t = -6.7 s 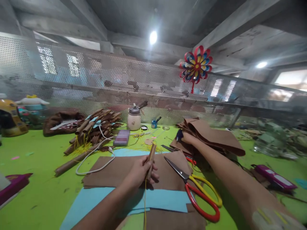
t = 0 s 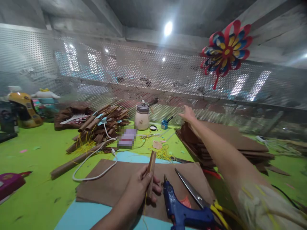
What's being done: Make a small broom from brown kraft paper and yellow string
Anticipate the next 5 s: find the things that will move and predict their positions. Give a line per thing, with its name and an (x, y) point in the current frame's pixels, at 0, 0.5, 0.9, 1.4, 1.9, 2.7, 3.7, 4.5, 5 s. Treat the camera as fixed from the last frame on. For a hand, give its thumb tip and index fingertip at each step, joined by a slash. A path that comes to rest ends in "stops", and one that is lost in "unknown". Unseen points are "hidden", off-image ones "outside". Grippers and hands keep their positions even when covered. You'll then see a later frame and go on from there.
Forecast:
stack of folded brown kraft paper: (228, 143) (228, 143) (228, 143) (228, 143) (228, 143) hidden (211, 134) (213, 138) (213, 138)
blue hot glue gun: (178, 210) (178, 210) (178, 210) (178, 210) (178, 210) (178, 210) (178, 210) (182, 210) (171, 199)
clear plastic cup: (180, 118) (142, 118) (122, 122) (117, 122) hidden hidden hidden (122, 126) (122, 126)
left hand: (157, 170)/(156, 175) (155, 172)/(156, 179) (153, 171)/(154, 176) (152, 176)/(154, 174) (152, 175)/(153, 173) (155, 171)/(156, 175) (157, 171)/(157, 175) (161, 177)/(163, 180) (158, 176)/(160, 180)
right hand: (179, 114)/(183, 107) (143, 119)/(145, 107) (121, 125)/(120, 115) (115, 122)/(115, 117) unknown

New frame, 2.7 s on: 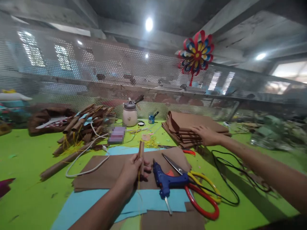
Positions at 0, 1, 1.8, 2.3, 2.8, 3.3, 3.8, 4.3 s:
pleated brown paper bundle with yellow string: (141, 159) (142, 158) (146, 158) (143, 160) (147, 163) (151, 163) stops
blue hot glue gun: (166, 180) (166, 180) (167, 181) (160, 177) (185, 147) (186, 148) (187, 147) (187, 146)
left hand: (145, 156)/(146, 160) (147, 156)/(147, 159) (150, 159)/(152, 161) (147, 158)/(149, 161) (152, 159)/(153, 163) (155, 161)/(158, 166) stops

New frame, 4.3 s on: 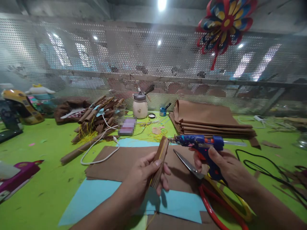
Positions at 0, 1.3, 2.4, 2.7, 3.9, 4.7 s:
right hand: (206, 149)/(198, 164) (204, 152)/(197, 167) (205, 151)/(194, 160) (207, 150)/(193, 153) (205, 150)/(191, 155) (206, 154)/(191, 160)

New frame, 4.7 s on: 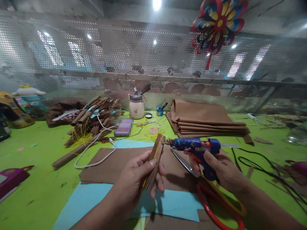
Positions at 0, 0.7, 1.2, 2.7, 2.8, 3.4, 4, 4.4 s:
blue hot glue gun: (199, 148) (197, 152) (199, 152) (195, 158) (198, 156) (196, 157) (203, 146) (208, 142)
right hand: (202, 153)/(188, 159) (199, 160)/(199, 176) (200, 159)/(198, 171) (197, 167)/(199, 179) (197, 164)/(197, 177) (196, 165)/(198, 179) (203, 151)/(191, 157) (207, 148)/(197, 155)

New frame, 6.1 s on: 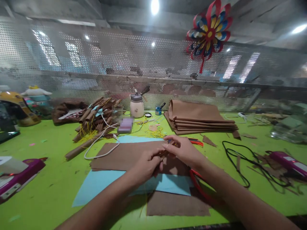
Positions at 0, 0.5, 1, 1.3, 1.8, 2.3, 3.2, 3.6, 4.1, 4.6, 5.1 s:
pleated brown paper bundle with yellow string: (162, 155) (162, 156) (164, 154) (164, 155) (164, 154) (164, 153) (160, 155) (149, 144) (146, 143) (146, 142) (143, 139)
blue hot glue gun: (171, 142) (171, 142) (171, 142) (171, 142) (171, 142) (171, 142) (171, 142) (171, 142) (171, 142) (176, 148) (178, 147)
left hand: (162, 159)/(169, 161) (163, 163)/(171, 160) (167, 153)/(169, 159) (168, 155)/(169, 160) (168, 155)/(168, 158) (168, 155)/(169, 157) (164, 153)/(164, 152) (151, 142)/(152, 141) (149, 140)/(148, 141) (147, 141)/(148, 140) (144, 139)/(146, 136)
right hand: (163, 146)/(163, 141) (168, 148)/(166, 141) (170, 146)/(165, 143) (170, 146)/(165, 144) (164, 152)/(164, 138) (170, 142)/(167, 138) (189, 126)/(188, 124) (179, 142)/(186, 158) (171, 156)/(182, 171) (185, 154)/(175, 145) (186, 151)/(179, 145)

